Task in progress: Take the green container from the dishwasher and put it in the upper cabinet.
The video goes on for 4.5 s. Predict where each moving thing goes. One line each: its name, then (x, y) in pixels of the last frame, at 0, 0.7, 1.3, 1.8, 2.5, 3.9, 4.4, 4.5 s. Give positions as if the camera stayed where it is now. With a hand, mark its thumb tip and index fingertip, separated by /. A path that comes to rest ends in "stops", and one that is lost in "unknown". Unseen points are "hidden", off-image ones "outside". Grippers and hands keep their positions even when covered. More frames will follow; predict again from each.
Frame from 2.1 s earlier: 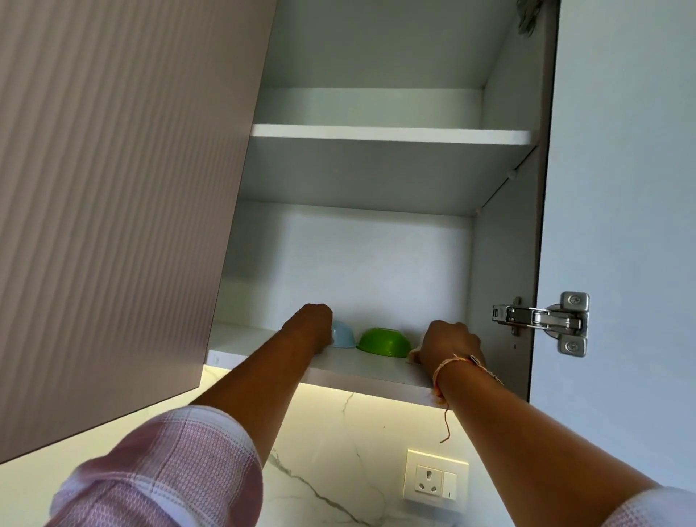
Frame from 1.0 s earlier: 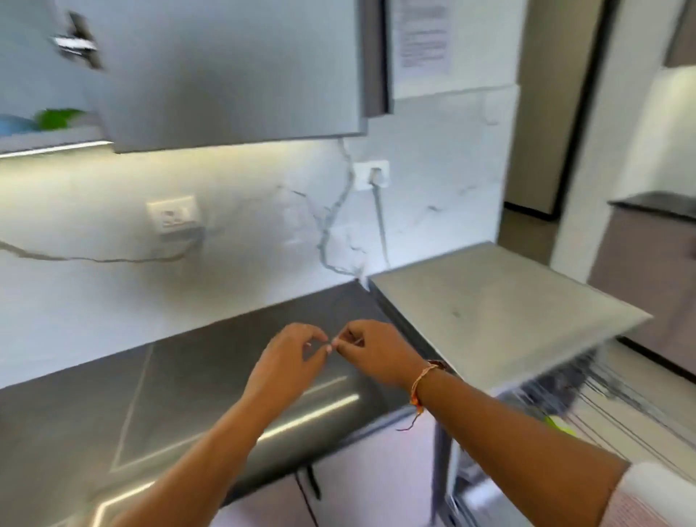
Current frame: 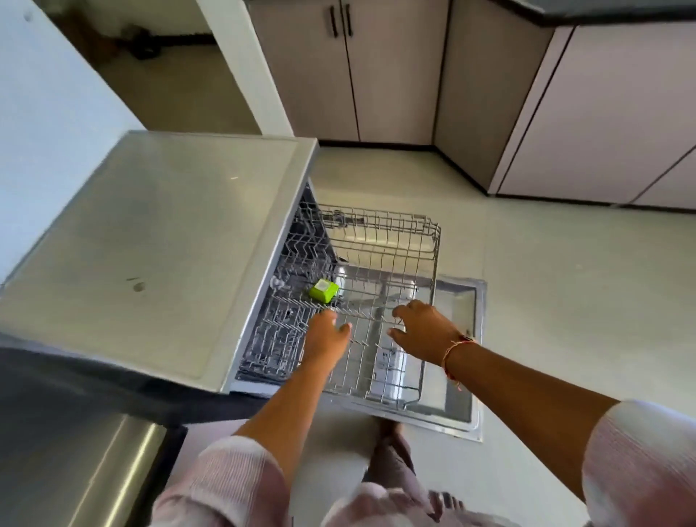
green square container: (323, 290) (326, 287) (335, 292) (246, 418) hidden hidden hidden hidden
left hand: (350, 323)/(338, 320) (332, 295)/(314, 289) (343, 303)/(326, 291) (281, 439)/(205, 421) unknown
right hand: (390, 327)/(395, 315) (372, 308)/(375, 292) (376, 300)/(378, 282) (310, 393)/(297, 345) unknown

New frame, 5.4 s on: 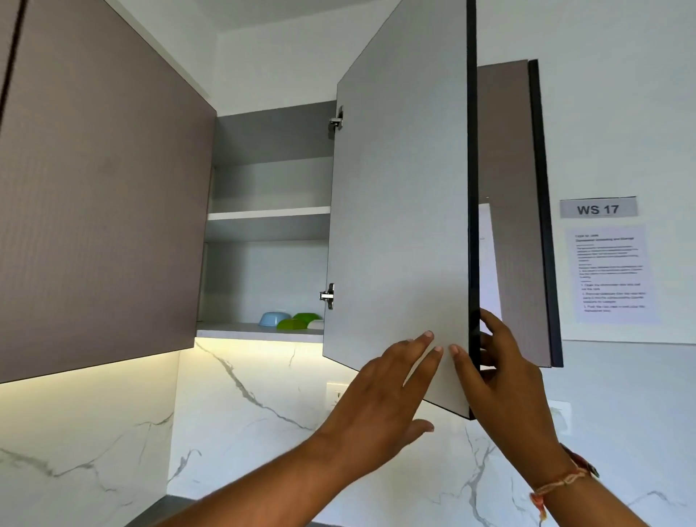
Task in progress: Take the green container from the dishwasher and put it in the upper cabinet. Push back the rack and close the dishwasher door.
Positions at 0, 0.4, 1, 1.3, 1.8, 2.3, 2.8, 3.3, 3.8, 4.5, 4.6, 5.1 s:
brown cabinet door with grey inner face: (402, 206) (354, 218) (257, 211) (244, 213) (243, 226) (252, 239) (258, 247) (250, 259) (250, 259) hidden hidden hidden
left hand: (434, 429)/(436, 350) (344, 413)/(337, 340) (202, 391)/(197, 339) (165, 379)/(155, 333) (166, 366)/(162, 329) (187, 374)/(188, 329) (199, 370)/(203, 331) (216, 345)/(209, 322) (234, 372)/(227, 357) outside outside unknown
right hand: (453, 353)/(475, 308) (378, 367)/(371, 327) (222, 390)/(225, 338) (215, 383)/(205, 331) (222, 365)/(208, 331) (233, 363)/(222, 330) (241, 357)/(233, 328) (229, 354)/(234, 332) (244, 380)/(260, 371) outside unknown

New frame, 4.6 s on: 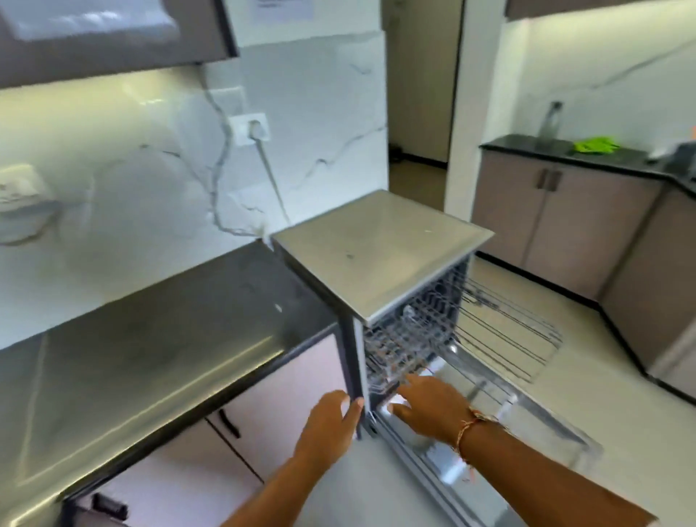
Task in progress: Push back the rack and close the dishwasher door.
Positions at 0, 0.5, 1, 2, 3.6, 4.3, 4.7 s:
grey wire dishwasher rack: (473, 342) (473, 342) (473, 342) (474, 331) (433, 301) stops
left hand: (358, 402)/(352, 404) (471, 427)/(485, 462) (480, 402)/(505, 434) (502, 387)/(513, 409) (423, 333)/(422, 329) (430, 337)/(428, 341) (507, 437)/(513, 441)
right hand: (389, 405)/(399, 399) (536, 426)/(529, 456) (551, 388)/(533, 407) (547, 368)/(540, 364) (469, 353)/(462, 342) (475, 357)/(473, 360) (530, 415)/(526, 422)

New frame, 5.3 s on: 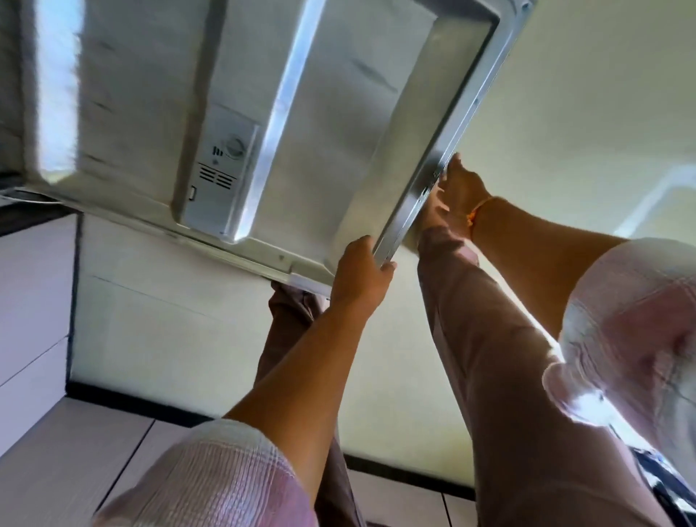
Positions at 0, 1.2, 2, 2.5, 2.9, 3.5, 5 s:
steel dishwasher door: (261, 120) (181, 107) hidden hidden hidden hidden hidden
left hand: (396, 257)/(373, 236) (420, 417)/(318, 304) unknown

